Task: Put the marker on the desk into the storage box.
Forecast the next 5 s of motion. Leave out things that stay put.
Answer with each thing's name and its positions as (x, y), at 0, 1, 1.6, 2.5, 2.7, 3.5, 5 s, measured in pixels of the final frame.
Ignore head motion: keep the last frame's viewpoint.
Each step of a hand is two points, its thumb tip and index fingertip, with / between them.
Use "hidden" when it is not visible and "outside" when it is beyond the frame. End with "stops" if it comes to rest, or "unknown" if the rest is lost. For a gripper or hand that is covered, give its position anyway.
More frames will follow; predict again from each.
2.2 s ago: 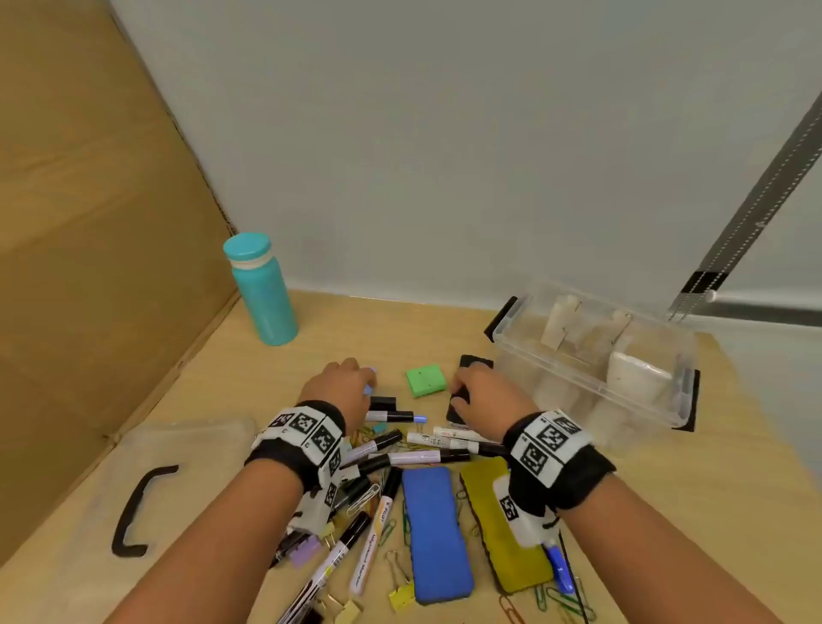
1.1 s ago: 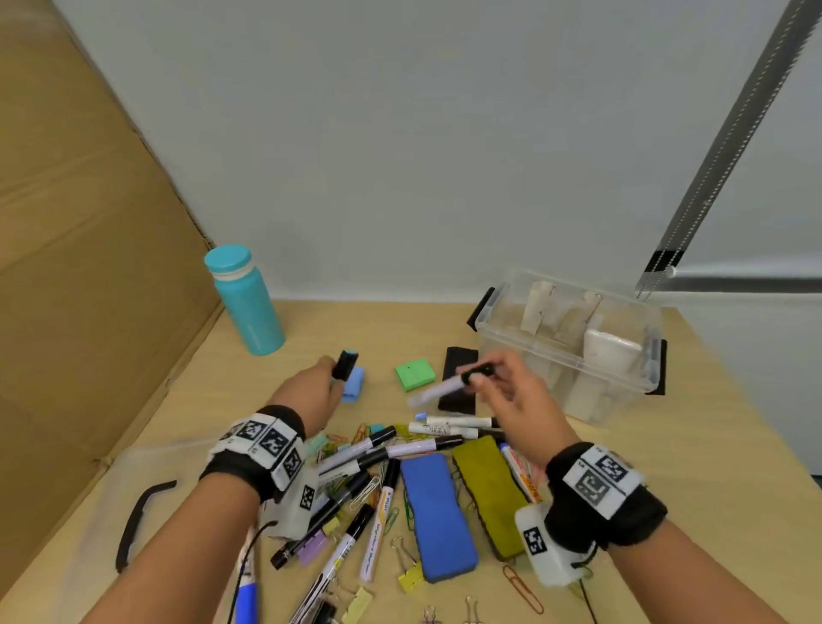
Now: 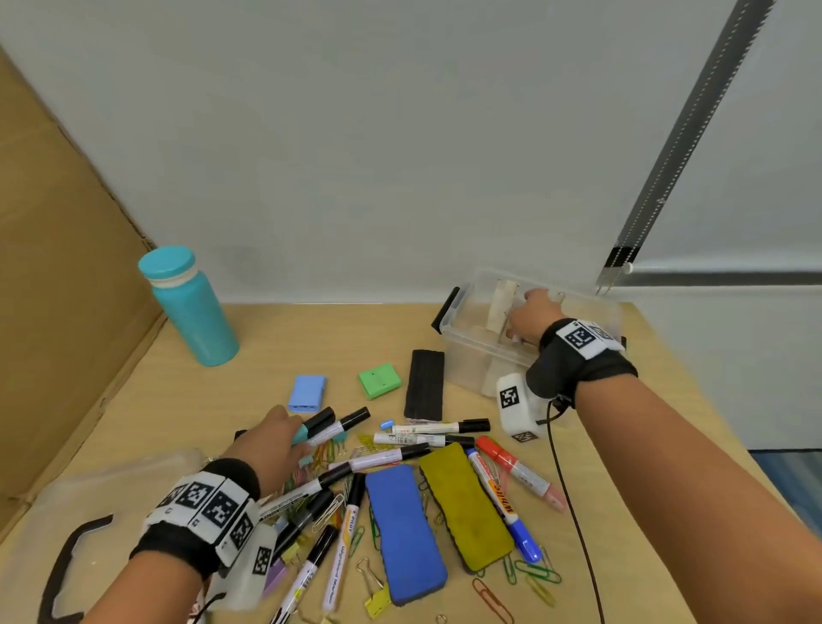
clear plastic storage box: (514, 337) (508, 341) (495, 349) (489, 355) stops
teal and white marker pair: (326, 427) (388, 373) (498, 318) (470, 355) stops
red-capped marker: (519, 471) (519, 471) (519, 471) (519, 471) (519, 471) (498, 451) (494, 394)
pair of white markers with black caps: (433, 432) (433, 432) (433, 432) (448, 432) (449, 433) (447, 434) (425, 378)
left hand: (311, 438)/(301, 436) (382, 387)/(377, 389) (479, 344)/(484, 302) (423, 428)/(425, 415) (421, 437)/(424, 419) (423, 442)/(414, 423) (410, 396)/(414, 401)
right hand: (518, 321)/(530, 303) (581, 358)/(599, 328) (560, 357)/(586, 324) (558, 353)/(581, 326) (559, 342)/(577, 305) (498, 455)/(498, 438) (557, 357)/(571, 325)

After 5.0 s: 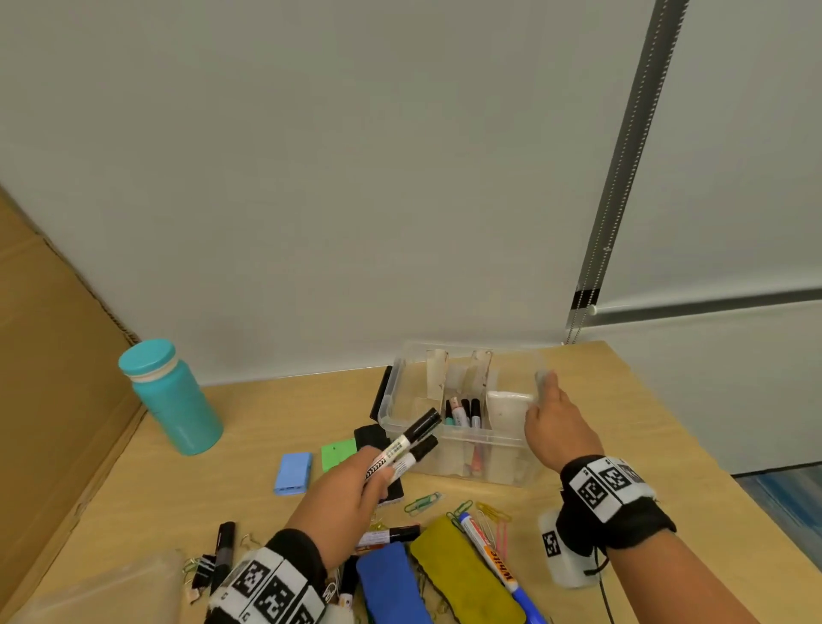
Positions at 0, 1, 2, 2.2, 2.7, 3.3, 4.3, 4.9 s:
pair of white markers with black caps: (405, 448) (454, 357) (473, 382) (476, 387) (464, 397) (448, 410) (448, 410) hidden
blue-capped whiteboard marker: (498, 566) (498, 566) (498, 566) (498, 566) (498, 566) (498, 566) (487, 401) (453, 400)
white marker with black cap: (389, 535) (389, 535) (389, 535) (389, 535) (389, 535) (389, 535) (380, 512) (359, 503)
left hand: (393, 468)/(397, 472) (439, 390)/(441, 370) (479, 421)/(458, 413) (464, 391)/(454, 397) (465, 395)/(463, 394) (383, 494)/(393, 487) (354, 522)/(361, 503) (341, 508)/(349, 497)
right hand: (534, 407)/(543, 374) (530, 406)/(551, 366) (530, 403)/(552, 364) (530, 404)/(553, 364) (530, 403)/(553, 364) (528, 410)/(539, 372) (482, 404)/(484, 377) (460, 396)/(450, 400)

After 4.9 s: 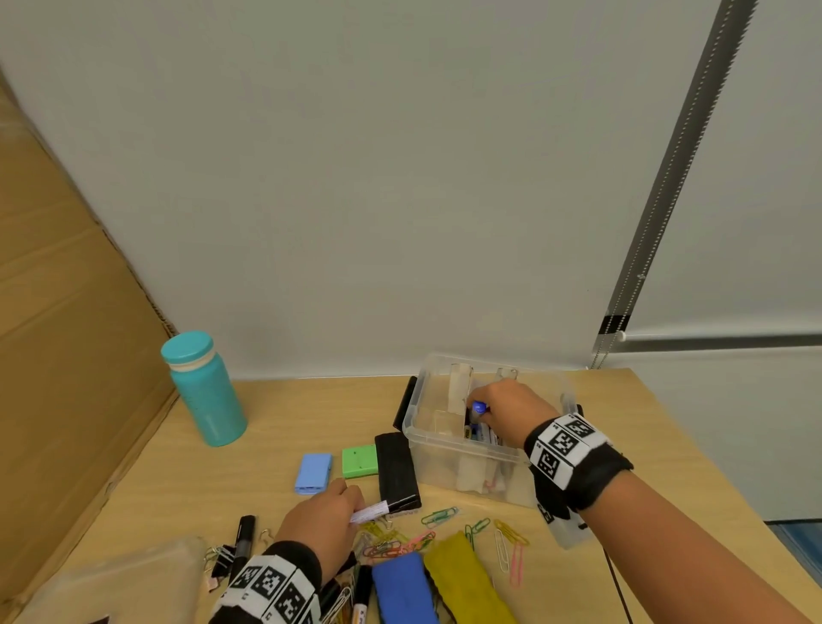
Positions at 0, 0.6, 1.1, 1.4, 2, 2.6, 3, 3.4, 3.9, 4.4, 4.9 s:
white marker with black cap: (383, 509) (381, 507) (469, 408) (505, 393) hidden hidden hidden hidden hidden hidden hidden
black and white marker pair: (243, 543) (243, 543) (243, 543) (243, 543) (243, 543) (238, 569) (265, 538) (307, 541) (316, 515) (319, 464) (326, 467)
white marker with black cap: (361, 596) (361, 596) (361, 596) (361, 596) (361, 596) (361, 596) outside outside (453, 445) (495, 403) (483, 414)
left hand: (362, 513)/(369, 502) (364, 516)/(371, 510) (465, 426)/(466, 415) (500, 415)/(494, 402) (464, 453)/(468, 420) (248, 579)/(230, 580) (267, 567)/(241, 567) (297, 582)/(286, 557) (294, 542)/(291, 538) (302, 489)/(295, 495) (308, 490)/(308, 487)
right hand: (486, 412)/(475, 415) (499, 396)/(483, 381) (557, 431)/(572, 393) (554, 428)/(572, 390) (555, 428)/(571, 392) (465, 449)/(460, 414) (370, 595)/(352, 601) (378, 575)/(354, 576) (470, 435)/(466, 436) (505, 390)/(506, 378) (487, 385)/(500, 373)

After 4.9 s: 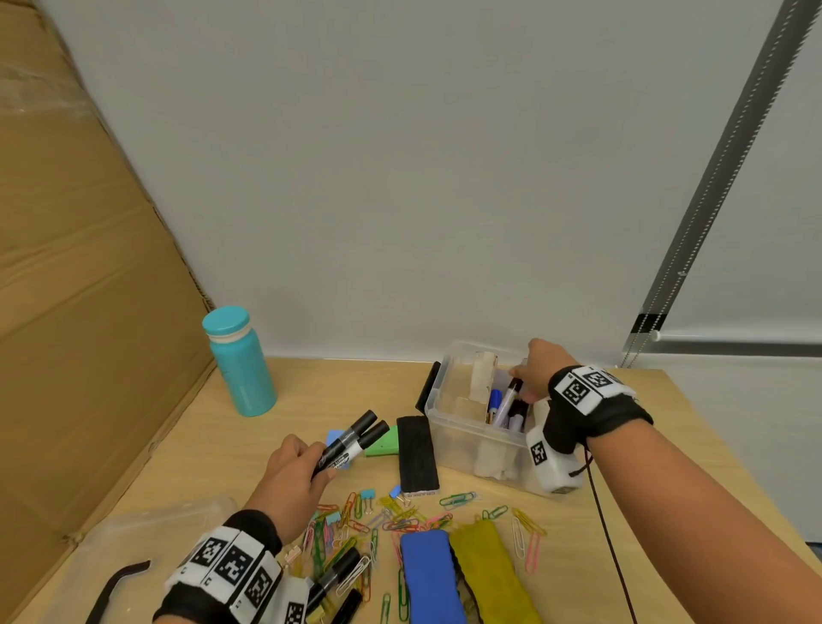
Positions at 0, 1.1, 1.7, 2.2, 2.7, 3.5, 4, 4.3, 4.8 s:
black and white marker pair: (352, 441) (521, 368) (523, 376) (528, 395) (520, 381) (516, 392) (525, 409) stops
printed white marker with black cap: (347, 607) (347, 607) (347, 607) (347, 607) (347, 607) (347, 607) (347, 607) (347, 607) outside
black marker: (333, 576) (333, 576) (333, 576) (333, 576) (333, 576) (333, 576) (333, 576) (333, 576) (318, 595)
left hand: (333, 462)/(333, 460) (505, 396)/(498, 383) (498, 413)/(515, 374) (527, 417)/(509, 426) (504, 405)/(510, 385) (517, 420)/(507, 413) (512, 403)/(517, 405) (415, 405)/(427, 408) (315, 604)/(305, 586)
right hand: (513, 375)/(526, 364) (572, 409)/(597, 380) (570, 409)/(598, 379) (570, 408)/(597, 378) (569, 408)/(597, 378) (569, 408)/(598, 378) (570, 410)/(596, 381) (574, 416)/(594, 389) (359, 598)/(344, 597)

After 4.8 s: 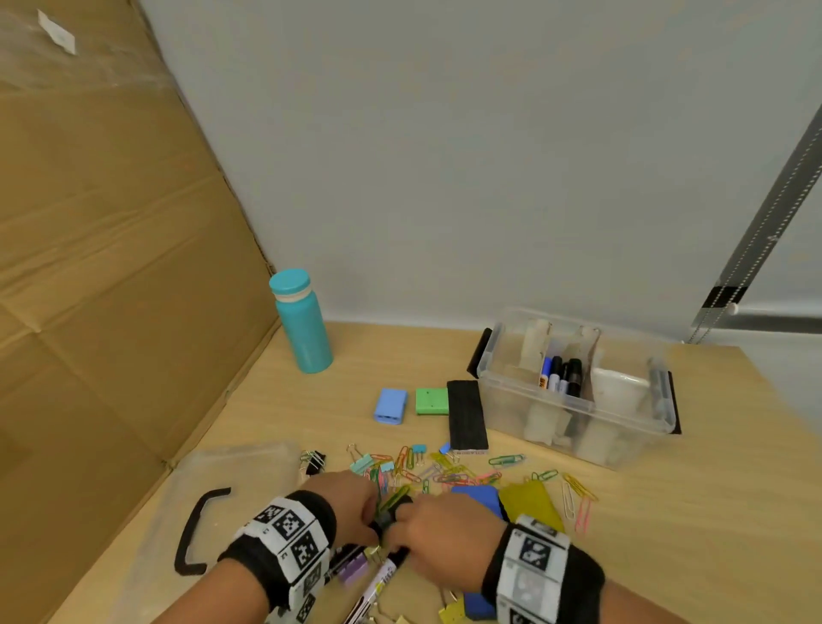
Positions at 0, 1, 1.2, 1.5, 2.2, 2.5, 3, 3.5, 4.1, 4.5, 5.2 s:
printed white marker with black cap: (376, 585) (456, 448) (467, 424) (505, 378) (577, 346) (554, 353) hidden hidden hidden hidden hidden
blue-capped whiteboard marker: hidden (290, 604) (290, 604) (317, 593) (472, 369) (484, 375) (469, 383) (580, 325) (565, 367) stops
black marker: (379, 525) (329, 521) (328, 525) (328, 553) (455, 364) (465, 384) (454, 382) (481, 376) (446, 385) (559, 342) (573, 357)
left hand: (372, 537)/(363, 522) (310, 558)/(323, 532) (294, 551)/(331, 518) (314, 537)/(328, 539) (459, 388)/(454, 381) (472, 397)/(472, 388) (470, 392)/(477, 382) (496, 384)/(497, 365) (445, 404)/(447, 367) (560, 372)/(561, 327) (563, 375)/(575, 362)
right hand: (413, 535)/(399, 534) (469, 421)/(467, 415) (484, 385)/(473, 378) (511, 364)/(498, 354) (574, 347)/(577, 327) (553, 362)/(543, 362) (580, 350)/(572, 330) (589, 307)/(580, 313) (578, 343)/(573, 348) (633, 387)/(657, 357) (633, 388)/(657, 356)

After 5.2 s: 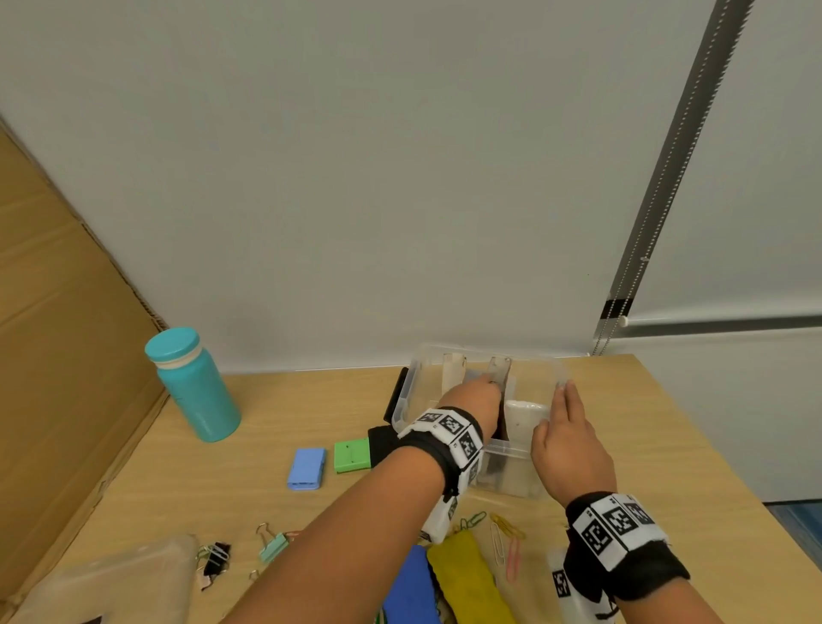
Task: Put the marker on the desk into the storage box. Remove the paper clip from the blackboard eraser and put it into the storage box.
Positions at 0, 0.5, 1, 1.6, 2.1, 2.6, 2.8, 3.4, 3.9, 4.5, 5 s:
blue blackboard eraser: (411, 588) (411, 588) outside outside (366, 494) (354, 461) (363, 468) (372, 482) (377, 488) (378, 482) (367, 490)
yellow blackboard eraser: (469, 579) (469, 579) (476, 619) (479, 574) (499, 496) (472, 518) (455, 527) (422, 541) (427, 551) (415, 567) (436, 529)
cluster of colored paper clips: hidden hidden hidden hidden hidden (379, 467) (385, 473) (395, 473) (398, 474) (400, 474) (394, 480)
left hand: (479, 413)/(490, 396) (391, 524)/(410, 510) (387, 609)/(431, 572) (393, 620)/(424, 558) (372, 507)/(378, 476) (369, 445)/(383, 454) (372, 452)/(391, 465) (389, 467)/(402, 465) (383, 473)/(405, 486) (376, 463)/(413, 475) (366, 470)/(404, 479)
right hand: (543, 418)/(562, 383) (540, 427)/(551, 383) outside/(448, 549) (452, 562)/(458, 516) (494, 447)/(466, 447) (442, 470)/(432, 457) (428, 517)/(438, 458) (389, 576)/(400, 489) (393, 588)/(402, 488) (381, 598)/(384, 500) (410, 562)/(410, 479)

